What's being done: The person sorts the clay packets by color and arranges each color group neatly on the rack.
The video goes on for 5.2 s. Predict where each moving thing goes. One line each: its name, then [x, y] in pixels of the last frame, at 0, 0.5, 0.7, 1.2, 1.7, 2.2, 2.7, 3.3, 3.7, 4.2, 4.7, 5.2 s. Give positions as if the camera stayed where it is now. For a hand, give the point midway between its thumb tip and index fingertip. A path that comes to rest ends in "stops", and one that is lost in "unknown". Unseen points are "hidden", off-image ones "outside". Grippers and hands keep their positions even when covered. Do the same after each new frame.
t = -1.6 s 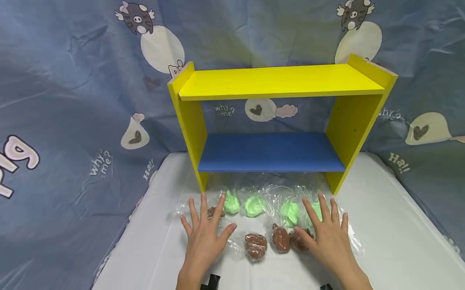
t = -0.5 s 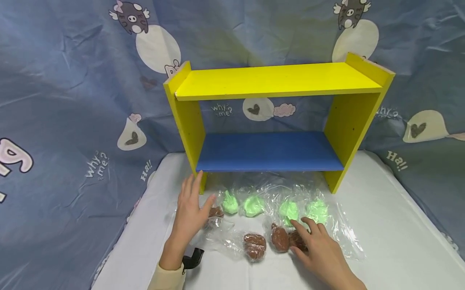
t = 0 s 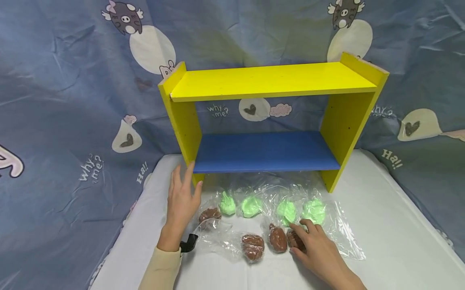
bagged brown clay packet: [296, 239] [294, 240] [295, 240] [310, 229] [322, 192] [317, 156] [312, 143] [312, 148] [312, 149] stops
left hand: [193, 173] [197, 165] [191, 159] [182, 150] stops
right hand: [285, 237] [287, 240] [290, 239] [302, 229] [313, 195] [311, 161] [307, 145] [306, 151] [301, 153] [298, 155] [299, 162] [294, 180]

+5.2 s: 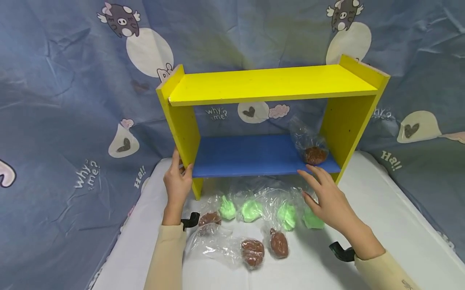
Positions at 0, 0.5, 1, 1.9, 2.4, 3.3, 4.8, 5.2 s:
bagged oval brown clay packet: [279, 243] [279, 243] [279, 243] [279, 245] [279, 248] [285, 230] [291, 170] [289, 162]
right hand: [295, 183] [281, 209] [270, 228] [265, 247] [267, 251] [272, 230] [279, 170] [278, 162]

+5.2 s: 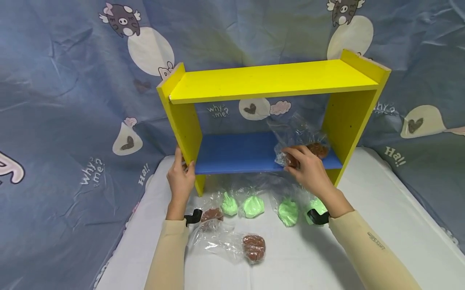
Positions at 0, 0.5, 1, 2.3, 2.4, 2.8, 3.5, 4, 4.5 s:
bagged oval brown clay packet: [290, 159] [289, 153] [284, 151] stops
right hand: [278, 159] [276, 154] [274, 152] [277, 152] [276, 156] [266, 175] [256, 197] [249, 212] [242, 229]

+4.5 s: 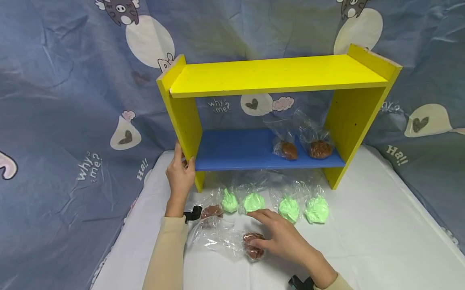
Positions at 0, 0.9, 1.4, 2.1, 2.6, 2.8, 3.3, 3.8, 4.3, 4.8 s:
bagged brown clay packet: [253, 245] [252, 244] [252, 242] [254, 240] [256, 234] [258, 227] [264, 207] [268, 172] [265, 153] [263, 151]
right hand: [243, 227] [241, 246] [241, 246] [245, 240] [247, 233] [249, 227] [256, 207] [261, 172] [260, 153] [253, 153]

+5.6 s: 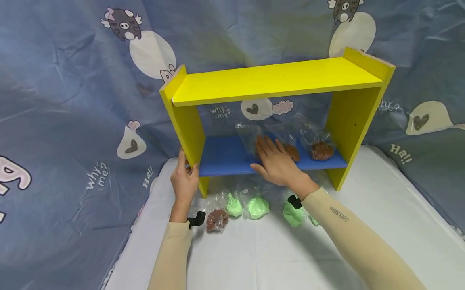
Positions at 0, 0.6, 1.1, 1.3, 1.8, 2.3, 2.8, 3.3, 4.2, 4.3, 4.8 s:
bagged brown clay packet: [217, 220] [217, 220] [217, 220] [217, 220] [217, 220] [217, 220] [213, 221] [212, 222] [210, 224] [211, 221] [225, 202]

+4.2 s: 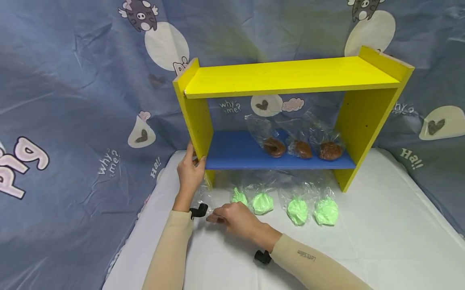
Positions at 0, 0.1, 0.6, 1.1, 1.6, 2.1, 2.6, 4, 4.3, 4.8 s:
bagged brown clay packet: [216, 217] [216, 214] [231, 196] [239, 179] [249, 147] [243, 148] [240, 150] [234, 147] stops
right hand: [215, 219] [215, 216] [228, 197] [236, 179] [250, 148] [242, 154] [226, 162] [221, 159] [222, 158] [245, 161]

